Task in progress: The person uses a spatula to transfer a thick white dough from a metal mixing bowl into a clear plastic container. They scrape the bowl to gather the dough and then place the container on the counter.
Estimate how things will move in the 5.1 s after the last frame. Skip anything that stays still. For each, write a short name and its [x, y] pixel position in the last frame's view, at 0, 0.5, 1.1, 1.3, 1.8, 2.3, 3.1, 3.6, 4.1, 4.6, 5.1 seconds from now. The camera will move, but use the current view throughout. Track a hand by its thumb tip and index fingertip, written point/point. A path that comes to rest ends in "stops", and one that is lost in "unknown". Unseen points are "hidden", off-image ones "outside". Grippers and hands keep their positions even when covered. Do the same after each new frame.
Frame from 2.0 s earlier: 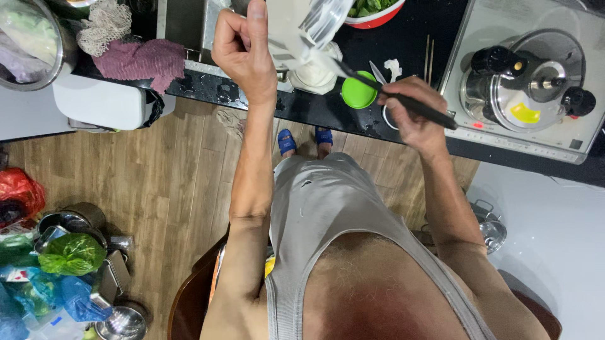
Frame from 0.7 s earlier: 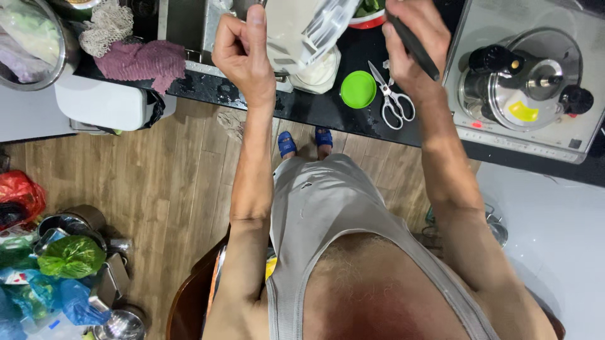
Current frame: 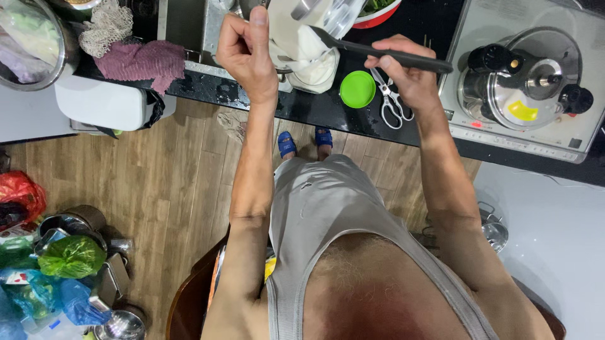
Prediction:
metal mixing bowl: [304, 15] [309, 13] [308, 14] [310, 15] [306, 15] [312, 15] [303, 16] [298, 16] [297, 15] [297, 12] [280, 11]
black spatula: [376, 53] [379, 59] [372, 75] [387, 80] [379, 54] [379, 58] [395, 80] [403, 72] [381, 77] [357, 91] [388, 72]
left hand: [258, 16]/[255, 46] [267, 16]/[259, 47] [272, 19]/[260, 49] [274, 18]/[261, 48] [272, 16]/[258, 47] [277, 10]/[261, 42] [272, 7]/[258, 39] [264, 3]/[255, 38] [262, 2]/[254, 35] outside/[256, 35] outside/[223, 21]
right hand: [380, 59]/[374, 48] [380, 74]/[378, 58] [374, 94]/[367, 75] [387, 94]/[382, 78] [381, 66]/[379, 52] [380, 74]/[376, 59] [395, 87]/[394, 75] [409, 73]/[406, 64] [379, 79]/[381, 68] [357, 102]/[353, 88] [401, 70]/[395, 65]

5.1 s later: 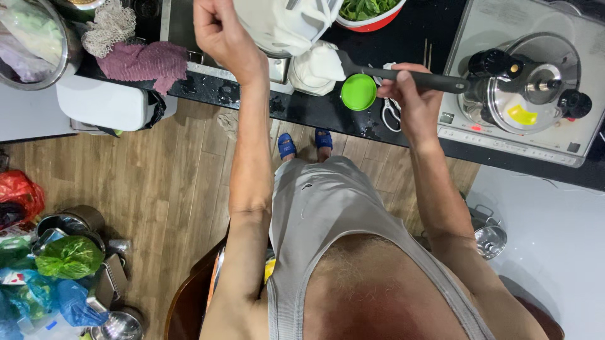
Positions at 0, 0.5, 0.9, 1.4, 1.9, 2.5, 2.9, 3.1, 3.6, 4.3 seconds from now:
metal mixing bowl: [284, 13] [270, 9] [262, 7] [262, 7] [259, 5] [264, 8] [269, 10] [270, 8] [263, 5] outside
black spatula: [389, 75] [392, 56] [342, 52] [365, 84] [420, 30] [392, 43] [386, 35] [349, 59] [397, 81] [401, 40]
left hand: outside/[227, 23] outside/[209, 33] [177, 4]/[206, 34] [175, 6]/[203, 33] outside [176, 6]/[205, 3] [184, 6]/[213, 15] [184, 4]/[214, 13] [182, 9]/outside [186, 20]/[206, 9]
right hand: [403, 73]/[397, 68] [426, 58]/[412, 53] [346, 70]/[340, 53] [385, 109]/[364, 91] [429, 33]/[427, 21] [397, 45]/[390, 37] [390, 45]/[388, 31] [373, 82]/[346, 67] [404, 98]/[400, 85] [418, 57]/[417, 41]

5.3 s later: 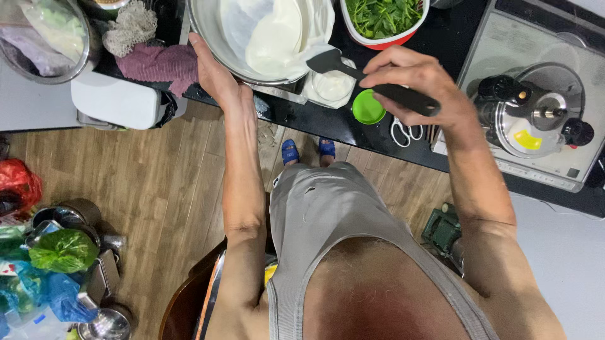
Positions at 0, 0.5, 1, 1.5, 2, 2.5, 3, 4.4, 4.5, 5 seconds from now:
metal mixing bowl: [261, 25] [230, 31] [222, 29] [229, 34] [226, 34] [225, 32] [224, 36] [218, 43] [219, 44] [228, 43]
black spatula: [372, 82] [393, 43] [352, 69] [342, 59] [357, 78] [354, 54] [372, 33] [387, 41] [378, 18] [357, 23]
left hand: [193, 40]/[207, 23] [172, 69]/[188, 53] [175, 76]/[191, 62] [172, 73]/[191, 63] [172, 76]/[191, 66] [182, 84]/[196, 68] [176, 81]/[190, 67] [167, 87]/[183, 73] [168, 86]/[184, 73] [183, 90]/[198, 78]
right hand: [375, 99]/[363, 82] [420, 51]/[416, 36] [376, 80]/[373, 67] [361, 76]/[361, 63] [370, 92]/[360, 80] [373, 69]/[374, 53] [390, 53]/[393, 37] [384, 49]/[386, 34] [391, 30]/[394, 12] [371, 37]/[373, 18]

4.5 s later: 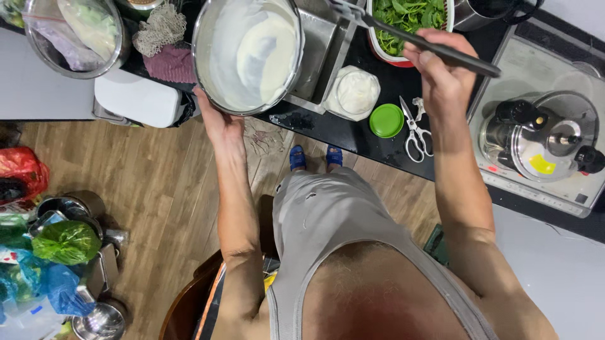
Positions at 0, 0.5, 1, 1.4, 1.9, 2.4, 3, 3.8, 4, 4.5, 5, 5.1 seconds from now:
metal mixing bowl: [248, 51] [258, 51] [250, 51] [257, 56] [249, 61] [250, 58] [228, 60] [245, 104] [251, 114] [256, 105] stops
black spatula: [414, 41] [390, 43] [384, 82] [367, 78] [364, 112] [356, 84] [440, 93] [475, 108] [483, 110] [480, 116] [318, 140] [301, 140]
left hand: [196, 89]/[211, 77] [209, 93]/[224, 82] [205, 94]/[218, 82] [202, 90]/[218, 81] [194, 93]/[212, 81] [193, 90]/[209, 79] [179, 100]/[194, 90] [194, 138]/[210, 128] [211, 157]/[221, 143] [224, 146]/[232, 140] [224, 142]/[236, 146] [224, 142]/[236, 146]
right hand: [426, 53]/[431, 36] [404, 57]/[408, 40] [399, 94]/[400, 80] [373, 92]/[374, 80] [374, 127]/[362, 117] [370, 81]/[370, 78] [457, 88]/[455, 84] [505, 109]/[496, 106] [514, 111]/[503, 109] [514, 117]/[500, 118] [327, 156]/[320, 145] [307, 156]/[300, 146]

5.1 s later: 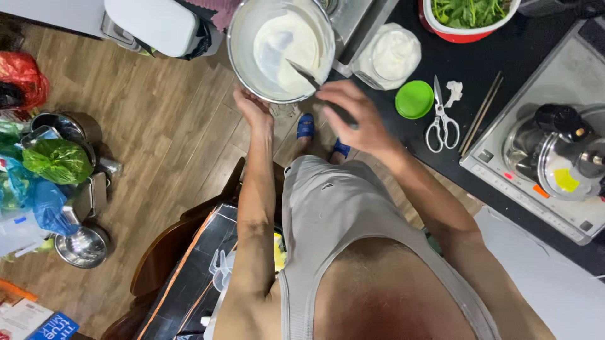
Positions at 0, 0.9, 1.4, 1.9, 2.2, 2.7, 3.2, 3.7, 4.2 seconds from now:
black spatula: [323, 93] [274, 79] [280, 77] stops
green plastic lid: [414, 99] [414, 99] [414, 99] [414, 99] [414, 99] [419, 95] [446, 80] [452, 60] [402, 55]
left hand: [236, 85]/[248, 92] [242, 84]/[255, 86] [236, 82]/[252, 83] [213, 82]/[217, 85] [268, 76]/[264, 75] [327, 92]/[319, 89] [364, 91]/[355, 77] [379, 90]/[370, 66] [381, 90]/[370, 68]
right hand: [326, 110]/[322, 96] [282, 114]/[268, 91] [299, 129]/[295, 100] [400, 125]/[435, 86] [398, 126]/[426, 87] [402, 121]/[424, 79] [427, 107]/[450, 54] [419, 84]/[446, 13] [388, 83]/[390, 27]

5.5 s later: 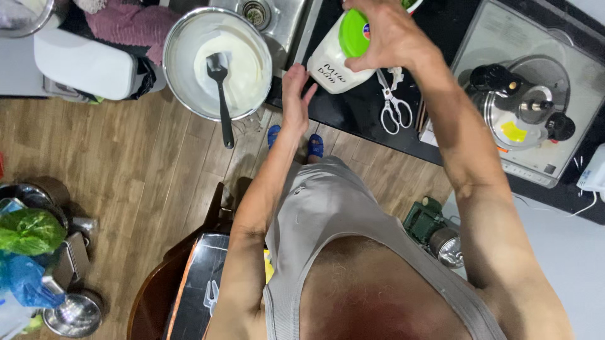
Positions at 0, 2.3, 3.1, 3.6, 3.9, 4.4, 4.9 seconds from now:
clear plastic jar with handwritten label: [339, 59] [260, 86] [261, 92] [257, 95] [261, 92] [305, 72] [351, 56]
green plastic lid: [357, 33] hidden hidden [226, 92] [230, 90] [311, 57] [369, 42]
left hand: [296, 71]/[298, 63] [210, 114]/[237, 87] [214, 125]/[235, 97] [213, 123]/[236, 94] [219, 118]/[238, 88] [257, 89]/[293, 70] [284, 103]/[299, 99]

